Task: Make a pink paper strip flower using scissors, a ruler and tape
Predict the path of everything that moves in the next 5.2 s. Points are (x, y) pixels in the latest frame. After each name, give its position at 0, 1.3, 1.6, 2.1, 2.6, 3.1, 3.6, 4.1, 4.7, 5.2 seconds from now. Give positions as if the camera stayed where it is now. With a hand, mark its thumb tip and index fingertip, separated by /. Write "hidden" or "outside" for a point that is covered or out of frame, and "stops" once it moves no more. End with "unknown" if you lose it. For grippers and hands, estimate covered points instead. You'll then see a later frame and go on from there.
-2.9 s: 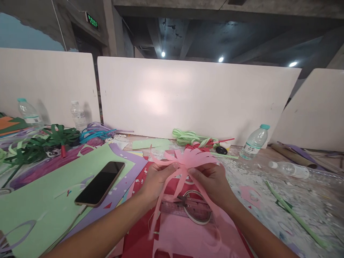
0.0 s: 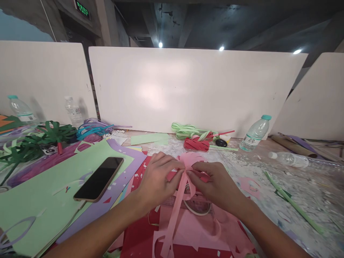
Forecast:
pink paper strip flower: (187, 168) (186, 168) (180, 156) (155, 156) (151, 160) (142, 162) (141, 167) stops
pink paper sheet: (191, 228) (191, 228) (191, 228) (191, 228) (191, 228) (191, 228) (191, 228) (191, 228) (198, 218) (197, 203)
clear plastic ruler: (182, 201) (182, 201) (182, 201) (182, 201) (182, 201) (182, 201) (182, 201) (182, 201) (197, 199) (194, 181)
small scissors: (196, 199) (196, 199) (196, 199) (196, 199) (189, 195) (192, 197) (197, 197) (202, 197) (237, 182) (251, 189)
thin tape roll: (197, 200) (197, 200) (197, 200) (197, 200) (194, 197) (198, 201) (198, 196) (198, 192) (229, 176) (231, 177)
left hand: (181, 169)/(185, 173) (186, 171)/(181, 178) (178, 153)/(176, 159) (156, 157)/(158, 157) (152, 153)/(152, 159) (134, 158)/(139, 155) (158, 168)/(159, 165) (176, 204)/(174, 190) (177, 211)/(176, 193) (188, 185)/(179, 187)
right hand: (190, 171)/(204, 181) (190, 172)/(201, 181) (187, 166)/(192, 172) (189, 187)/(193, 216) (200, 209)/(199, 204) (185, 189)/(184, 180) unknown

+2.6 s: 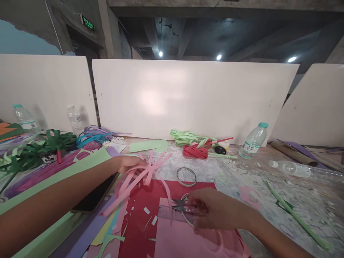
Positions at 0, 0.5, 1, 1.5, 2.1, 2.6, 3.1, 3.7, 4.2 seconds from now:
pink paper strip flower: (150, 168) (141, 171) (140, 177) stops
pink paper sheet: (188, 237) (188, 237) (188, 237) (188, 237) (196, 232) (194, 216) (191, 218) (191, 201) (178, 215)
clear plastic ruler: (175, 214) (175, 214) (175, 214) (175, 214) (194, 212) (192, 194) (187, 199) (205, 218) (214, 216)
small scissors: (187, 207) (190, 209) (195, 209) (200, 209) (237, 192) (247, 199) stops
thin tape roll: (192, 209) (196, 213) (197, 208) (197, 203) (229, 185) stops
left hand: (151, 162)/(150, 168) (132, 167)/(138, 164) (156, 178)/(157, 175) (175, 216)/(172, 200) (175, 224)/(174, 204) (186, 196)/(178, 198) (185, 189)/(174, 194) (186, 176)/(181, 181) (156, 199)/(148, 201)
right hand: (198, 222)/(198, 216) (184, 200)/(182, 190) unknown

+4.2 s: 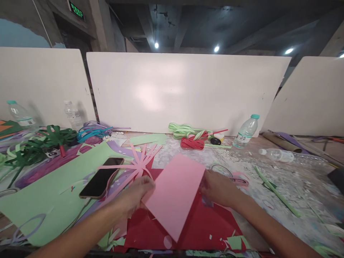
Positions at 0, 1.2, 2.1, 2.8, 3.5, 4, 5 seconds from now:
pink paper sheet: (176, 195) (182, 215) (177, 208) stops
clear plastic ruler: (206, 192) (198, 192) (183, 209) (182, 206) (181, 196) stops
left hand: (156, 183)/(150, 186) (174, 248)/(177, 217) (183, 236)/(187, 196) (183, 237)/(187, 188) (184, 225)/(185, 181) (182, 222)/(187, 184) (182, 222)/(184, 182)
right hand: (200, 187)/(199, 181) (199, 176)/(203, 180) (192, 165)/(190, 164) (187, 164)/(188, 163) (188, 174)/(184, 165) (188, 173)/(185, 167) (187, 171)/(184, 168)

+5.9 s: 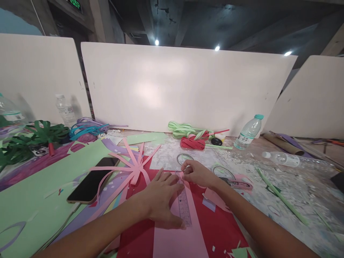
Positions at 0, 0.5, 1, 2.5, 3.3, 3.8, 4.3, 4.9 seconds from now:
pink paper sheet: (178, 216) (178, 217) (179, 218) (187, 235) (187, 234) (183, 225) (187, 193) (185, 187)
clear plastic ruler: (183, 203) (184, 203) (184, 203) (183, 209) (182, 212) (185, 175) (188, 204) (188, 210)
left hand: (186, 229)/(186, 192) (187, 232)/(186, 192) (187, 234)/(185, 190) (186, 224)/(177, 200) (168, 210)/(179, 214) (182, 177)/(189, 180) (184, 202)/(192, 206) (175, 214)/(189, 218)
right hand: (187, 178)/(184, 173) (188, 184)/(186, 176) (192, 197)/(189, 186) (194, 200)/(199, 199) (194, 198)/(198, 197) (190, 194)/(192, 194) (193, 189)/(192, 188) (192, 186)/(197, 191)

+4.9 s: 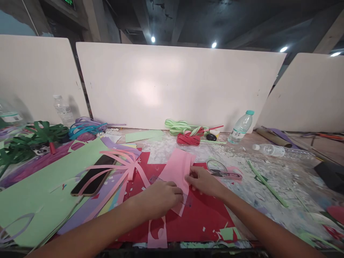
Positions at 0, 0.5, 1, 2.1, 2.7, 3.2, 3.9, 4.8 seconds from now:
pink paper sheet: (176, 176) (177, 175) (176, 175) (177, 173) (180, 172) (180, 174) (177, 179) (168, 173)
clear plastic ruler: (182, 199) (183, 200) hidden (184, 191) (183, 188) (184, 189) (169, 193) (169, 193)
right hand: (186, 178)/(191, 181) (187, 177)/(192, 180) (190, 176)/(192, 178) (190, 181)/(193, 188) (191, 177)/(192, 183) (192, 171)/(195, 178) (185, 175)/(192, 178) (175, 166)/(184, 170)

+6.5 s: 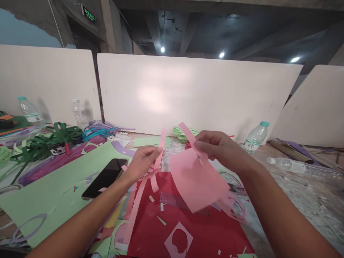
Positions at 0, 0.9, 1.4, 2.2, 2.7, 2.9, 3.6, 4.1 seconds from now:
pink paper sheet: (198, 179) (173, 193) (175, 193) (177, 182) (178, 183) (178, 184) (167, 178) (165, 180)
right hand: (192, 145)/(195, 151) (175, 153)/(175, 158) (178, 152)/(177, 156) (178, 157)/(177, 166) (179, 160)/(178, 170) unknown

